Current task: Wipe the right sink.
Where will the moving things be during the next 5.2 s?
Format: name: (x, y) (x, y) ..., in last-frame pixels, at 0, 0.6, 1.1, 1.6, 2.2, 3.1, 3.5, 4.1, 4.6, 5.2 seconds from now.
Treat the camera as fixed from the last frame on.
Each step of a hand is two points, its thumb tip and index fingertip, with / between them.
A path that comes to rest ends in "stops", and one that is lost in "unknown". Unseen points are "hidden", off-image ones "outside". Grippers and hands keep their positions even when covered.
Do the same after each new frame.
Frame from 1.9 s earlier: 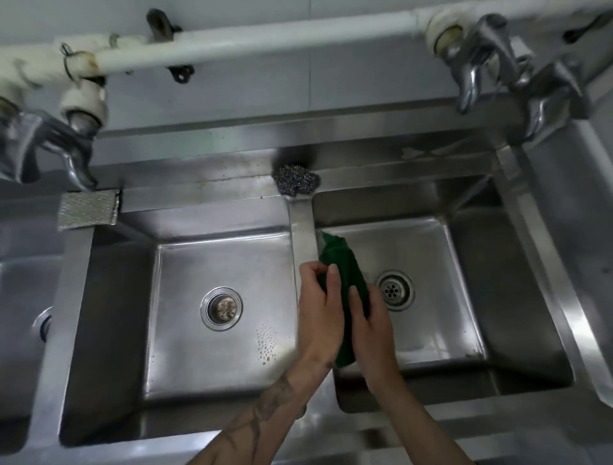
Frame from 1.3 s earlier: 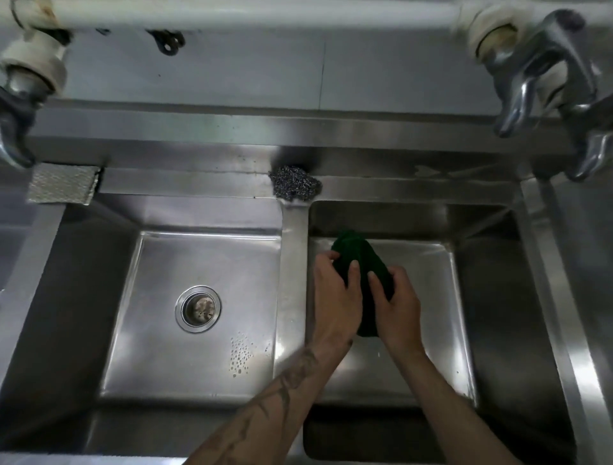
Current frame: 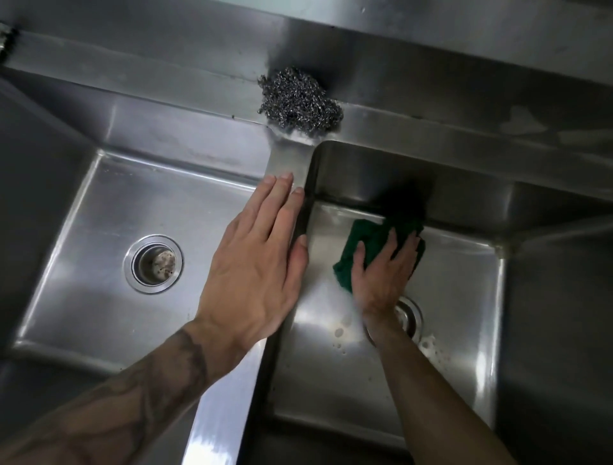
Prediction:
green cleaning cloth: (375, 251) (377, 245) (336, 260) (322, 288) (324, 296) (321, 340) (317, 326) (338, 362) (352, 368) (346, 378)
left hand: (298, 233)/(291, 189) (300, 234)/(293, 188) (300, 234)/(291, 188) (301, 235)/(290, 187) (303, 233)/(292, 186) (302, 233)/(289, 186) (299, 234)/(288, 187) (275, 313)/(265, 258) (286, 317)/(262, 258) (284, 314)/(261, 258)
right hand: (362, 244)/(395, 234) (365, 239)/(387, 233) (313, 266)/(334, 238) (302, 299)/(316, 269) (314, 304)/(327, 276) (306, 357)/(305, 324) (299, 344)/(298, 312) (332, 386)/(320, 353) (342, 395)/(334, 359) (342, 403)/(330, 372)

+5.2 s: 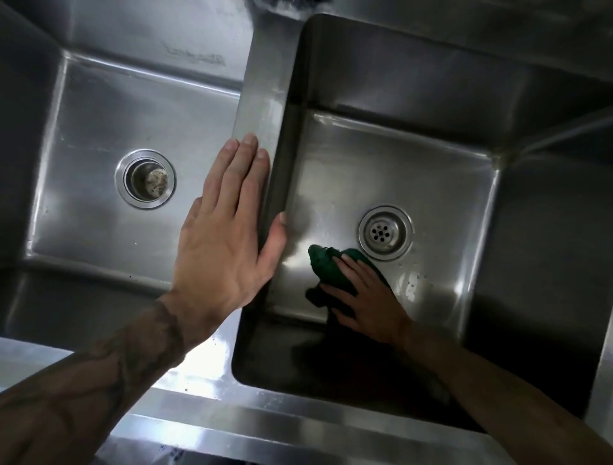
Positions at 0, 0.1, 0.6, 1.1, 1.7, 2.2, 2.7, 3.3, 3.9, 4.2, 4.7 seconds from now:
green cleaning cloth: (339, 282) (317, 273) (353, 277) (429, 260) (446, 234) (436, 181) (411, 164) (350, 163) (360, 186) (318, 139) (311, 118)
right hand: (334, 302)/(324, 277) (308, 296)/(298, 270) (340, 300)/(334, 270) (413, 269)/(426, 243) (429, 237)/(445, 218) (421, 178)/(442, 168) (397, 162)/(416, 150) (336, 166)/(349, 147) (346, 189)/(358, 176) (300, 132)/(326, 126) (304, 104)/(317, 100)

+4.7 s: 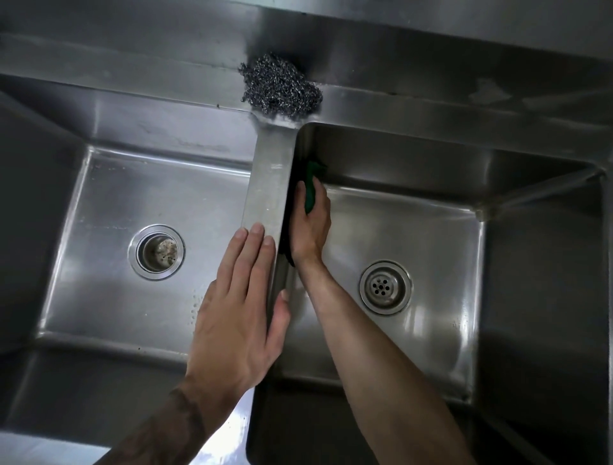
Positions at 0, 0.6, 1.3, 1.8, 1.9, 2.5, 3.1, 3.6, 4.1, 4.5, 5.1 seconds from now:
green cleaning cloth: (307, 194) (302, 198) (294, 243) (291, 266) (288, 275) (272, 396) (287, 376) (312, 409) (317, 415) (345, 415) (372, 439)
left hand: (278, 287)/(262, 238) (276, 283)/(263, 237) (274, 281)/(263, 238) (271, 280)/(261, 236) (272, 280)/(261, 237) (273, 282)/(259, 235) (272, 282)/(260, 237) (266, 418)/(237, 365) (264, 422)/(235, 369) (268, 423)/(235, 369) (270, 423)/(236, 368)
right hand: (301, 184)/(312, 177) (299, 205)/(307, 186) (288, 243)/(294, 228) (287, 265)/(294, 252) (280, 278)/(291, 262) (267, 339)/(276, 313) (281, 388)/(284, 361) (301, 409)/(286, 389) (321, 411)/(308, 399) (349, 415)/(334, 402) (380, 446)/(360, 422)

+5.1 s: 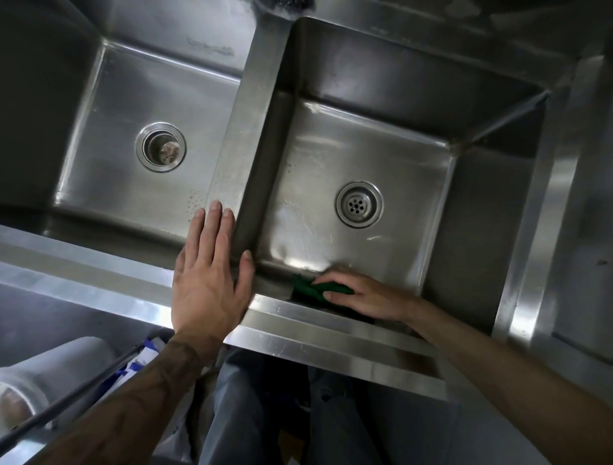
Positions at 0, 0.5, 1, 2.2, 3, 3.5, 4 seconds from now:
green cleaning cloth: (324, 293) (348, 303) (371, 312) (408, 287) (423, 262) (444, 269) (455, 250)
left hand: (244, 253)/(221, 210) (244, 253)/(220, 210) (243, 253)/(219, 211) (389, 282)/(381, 282) (436, 274)/(423, 272) (460, 276)/(447, 278) (473, 250)/(466, 251)
right hand: (328, 295)/(317, 285) (356, 298)/(344, 288) (377, 307)/(363, 299) (417, 281)/(407, 263) (534, 297)/(556, 277) (534, 294)/(549, 271) (539, 263)/(565, 238)

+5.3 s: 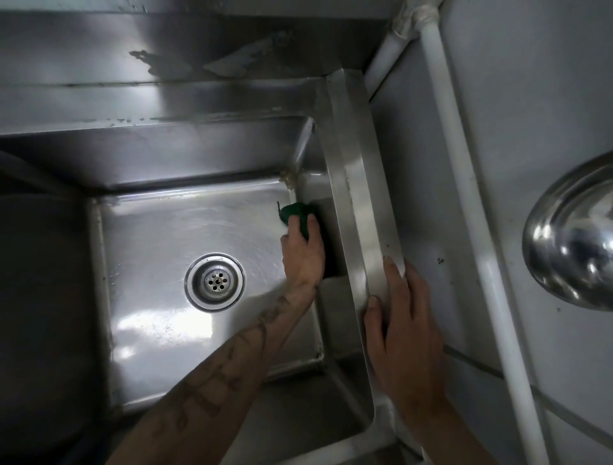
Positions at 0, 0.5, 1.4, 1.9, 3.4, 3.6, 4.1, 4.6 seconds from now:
green cleaning cloth: (299, 220) (293, 199) (380, 140) (349, 123) (360, 188) (381, 291) (389, 309) (390, 308)
left hand: (311, 215)/(313, 216) (305, 192)/(305, 194) (386, 162)/(366, 140) (378, 119)/(375, 92) (393, 206)/(394, 175) (413, 323)/(424, 289) (412, 345)/(426, 309) (413, 331)/(422, 304)
right hand: (374, 301)/(388, 262) (375, 302)/(386, 262) (375, 301)/(387, 262) (375, 300)/(388, 262) (383, 318)/(423, 292) (409, 359)/(435, 346) (406, 363)/(436, 343) (437, 373)/(457, 345)

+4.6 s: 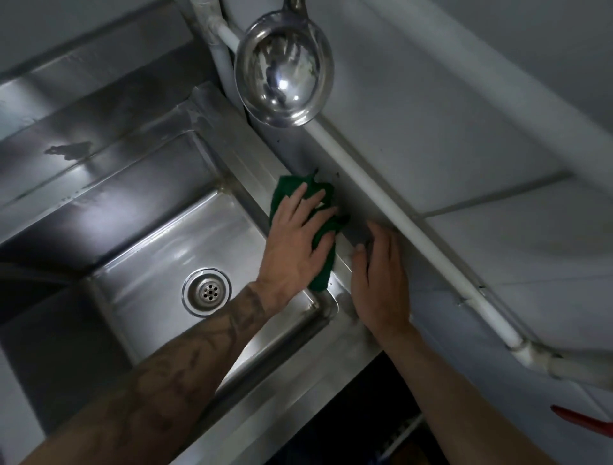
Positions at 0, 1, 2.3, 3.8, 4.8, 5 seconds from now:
green cleaning cloth: (306, 222) (371, 298) (341, 344) (328, 354) outside outside
left hand: (327, 228)/(330, 208) (376, 326)/(383, 277) (218, 439)/(211, 401) (221, 439)/(213, 403) outside outside
right hand: (362, 248)/(369, 223) (396, 284)/(393, 252) (315, 338)/(327, 312) (316, 352)/(324, 329) outside outside

